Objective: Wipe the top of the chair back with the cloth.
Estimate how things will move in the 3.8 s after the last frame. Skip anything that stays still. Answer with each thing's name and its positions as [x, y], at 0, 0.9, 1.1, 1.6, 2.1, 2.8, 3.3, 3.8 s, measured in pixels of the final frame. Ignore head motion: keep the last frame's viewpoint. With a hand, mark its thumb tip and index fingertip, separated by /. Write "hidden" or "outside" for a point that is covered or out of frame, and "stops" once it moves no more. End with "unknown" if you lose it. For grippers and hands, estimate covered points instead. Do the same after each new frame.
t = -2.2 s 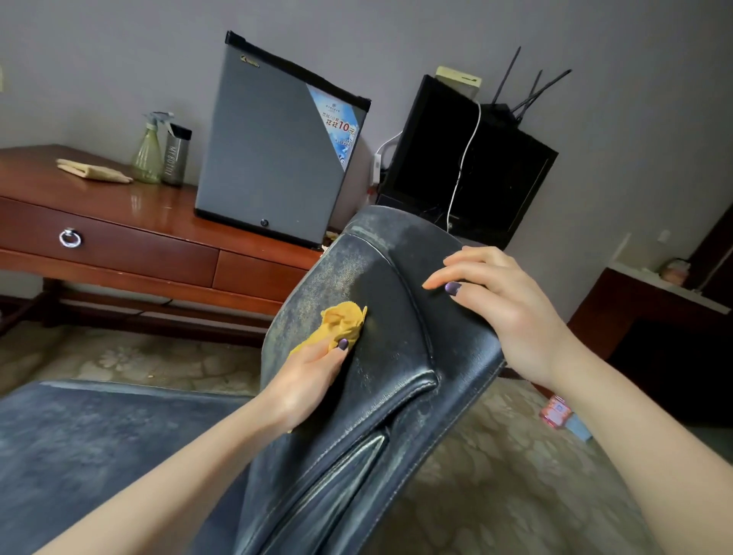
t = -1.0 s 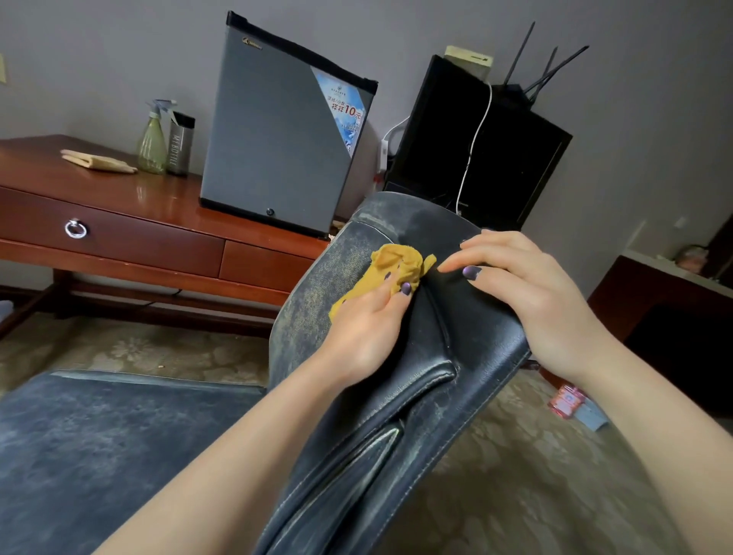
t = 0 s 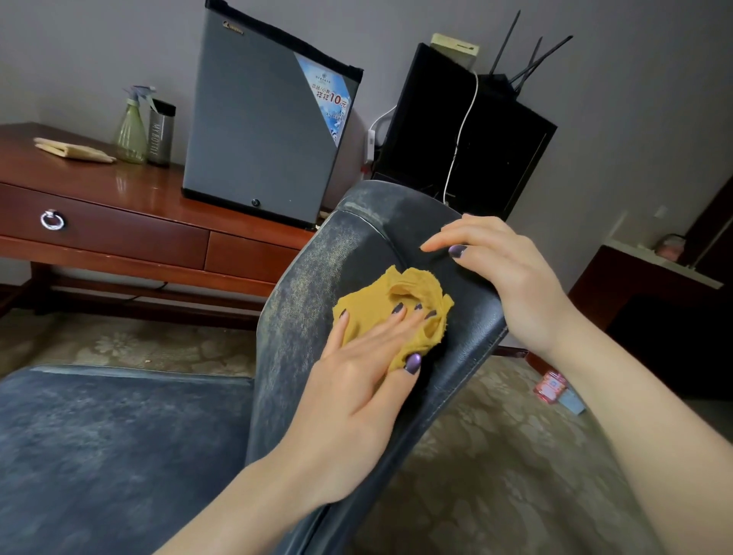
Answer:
yellow cleaning cloth: [392, 309] [363, 354] [351, 371] [286, 412] [420, 293] [389, 334] [332, 394] [321, 370]
left hand: [416, 354]/[439, 301] [373, 417]/[402, 362] [357, 439]/[381, 372] [283, 403]/[329, 391] [436, 312]/[469, 277] [398, 376]/[433, 320] [360, 447]/[362, 376] [335, 391]/[359, 359]

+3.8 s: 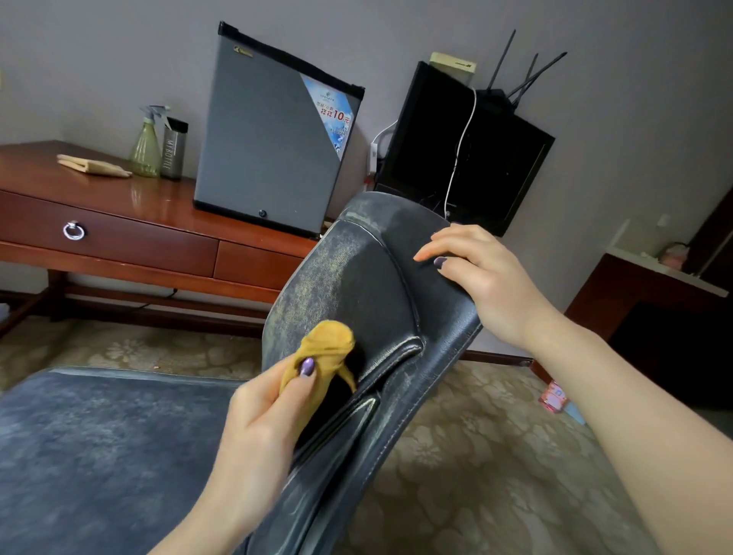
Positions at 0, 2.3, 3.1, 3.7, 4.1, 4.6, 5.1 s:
yellow cleaning cloth: [321, 357] [430, 333] [399, 397] [387, 409] [343, 446] [422, 373] [400, 384]
left hand: [332, 374]/[354, 349] [457, 350]/[480, 304] [400, 442]/[437, 384] [383, 478]/[420, 409] [338, 428]/[343, 359] [415, 425]/[444, 348] [395, 430]/[409, 374]
right hand: [440, 263]/[408, 263] [443, 258]/[412, 251] [451, 256]/[417, 248] [451, 263]/[417, 269] [428, 291]/[411, 286] [439, 244]/[402, 255] [435, 261]/[408, 260]

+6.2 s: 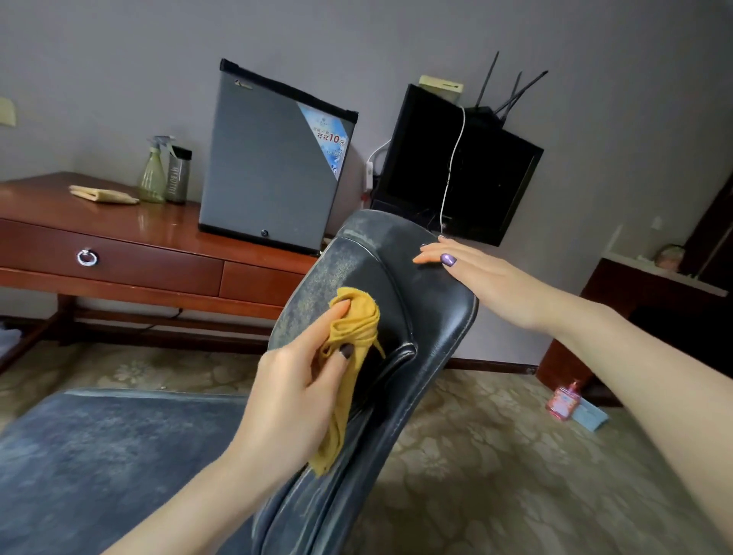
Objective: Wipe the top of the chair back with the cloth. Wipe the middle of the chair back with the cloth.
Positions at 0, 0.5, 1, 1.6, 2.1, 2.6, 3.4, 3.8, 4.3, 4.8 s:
yellow cleaning cloth: [347, 355] [430, 300] [431, 346] [402, 388] [369, 432] [355, 472] [396, 369] [408, 352] [406, 377] [391, 414]
left hand: [345, 345]/[358, 294] [427, 287]/[455, 271] [434, 389]/[470, 336] [401, 432]/[439, 384] [374, 468]/[411, 428] [351, 493]/[396, 471] [378, 445]/[384, 380] [418, 450]/[420, 361] [328, 425]/[327, 373] [334, 467]/[326, 394]
right hand: [440, 256]/[408, 262] [451, 241]/[420, 231] [414, 250]/[417, 239] [428, 301]/[424, 260] [424, 324]/[416, 287] [398, 411]/[386, 366] [416, 327]/[411, 330] [438, 395]/[401, 359] [415, 396]/[393, 378] [392, 442]/[388, 424]

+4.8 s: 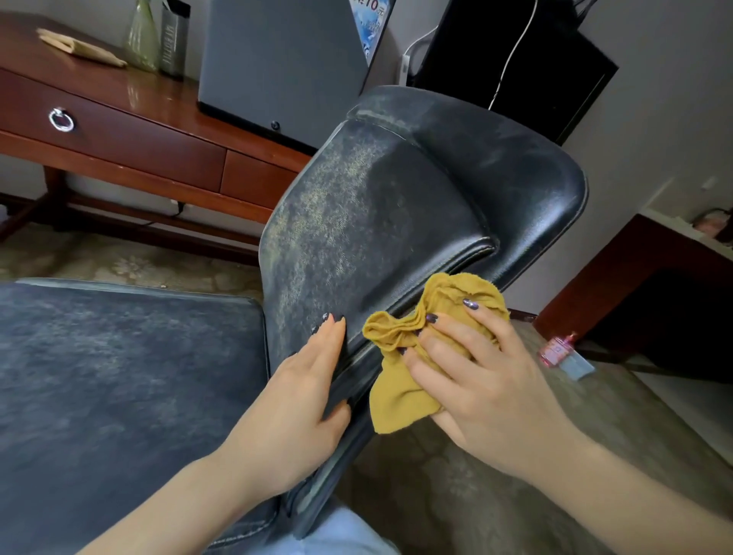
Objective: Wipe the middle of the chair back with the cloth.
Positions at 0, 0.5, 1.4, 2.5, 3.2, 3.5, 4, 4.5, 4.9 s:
yellow cleaning cloth: [424, 341] [399, 375] [442, 321] [461, 308] [415, 352] [393, 370] [402, 367] [441, 315] [417, 337]
left hand: [345, 389]/[344, 308] [349, 390]/[345, 301] [377, 389]/[380, 287] [328, 375]/[378, 286] [336, 370]/[377, 288] [337, 374]/[378, 289] [325, 379]/[374, 293] [323, 383]/[375, 291] [330, 388]/[373, 291]
right hand: [420, 372]/[418, 351] [415, 401]/[398, 382] [425, 346]/[428, 322] [458, 327]/[456, 307] [413, 370]/[410, 352] [399, 396]/[395, 383] [411, 393]/[410, 375] [449, 325]/[447, 310] [413, 352]/[425, 344]

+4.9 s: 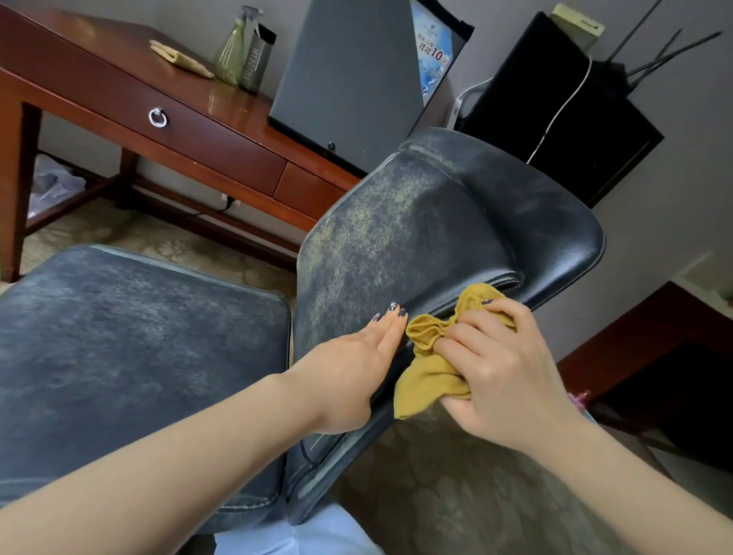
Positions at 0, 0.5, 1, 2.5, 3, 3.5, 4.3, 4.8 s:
yellow cleaning cloth: [441, 346] [418, 370] [388, 407] [493, 279] [480, 323] [404, 390] [395, 418] [486, 339]
left hand: [358, 377]/[408, 301] [366, 375]/[411, 303] [365, 372]/[411, 303] [361, 374]/[414, 300] [356, 371]/[412, 299] [356, 371]/[412, 301] [350, 371]/[411, 306] [332, 361]/[391, 307]
right hand: [437, 357]/[447, 354] [415, 383]/[420, 379] [389, 423]/[390, 415] [509, 283]/[522, 285] [499, 330]/[509, 332] [420, 401]/[414, 401] [410, 413]/[401, 420] [490, 360]/[480, 318]

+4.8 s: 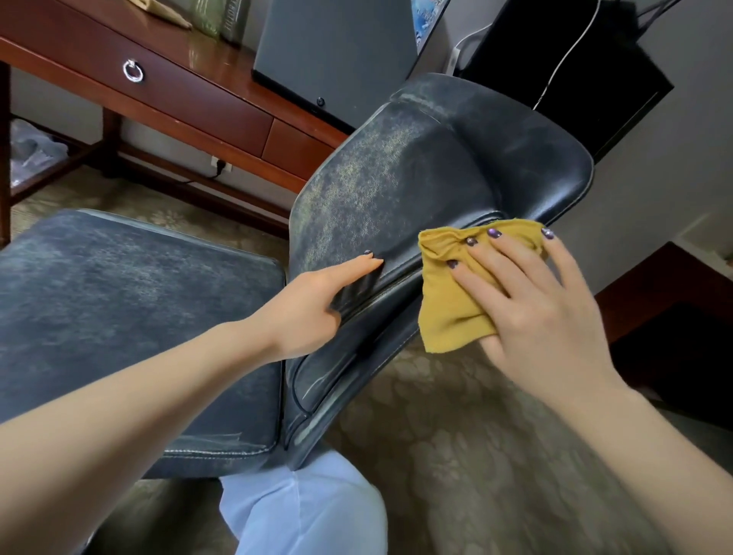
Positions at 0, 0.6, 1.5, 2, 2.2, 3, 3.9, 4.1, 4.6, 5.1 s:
yellow cleaning cloth: [470, 280] [383, 347] [422, 325] [403, 334] [380, 359] [386, 329] [437, 194] [409, 219] [342, 291] [323, 317]
left hand: [319, 308]/[376, 255] [308, 322]/[363, 269] [308, 325]/[365, 264] [311, 325]/[366, 264] [309, 326]/[363, 267] [389, 346]/[392, 312] [453, 210]/[469, 171] [425, 237]/[443, 202] [355, 306]/[370, 269] [337, 330]/[348, 289]
right hand: [472, 300]/[464, 261] [388, 355]/[387, 351] [438, 323]/[424, 316] [413, 345]/[400, 334] [389, 360]/[377, 363] [363, 298]/[368, 323] [469, 243]/[451, 240] [456, 248]/[439, 229] [469, 252]/[432, 226] [432, 251]/[418, 263]

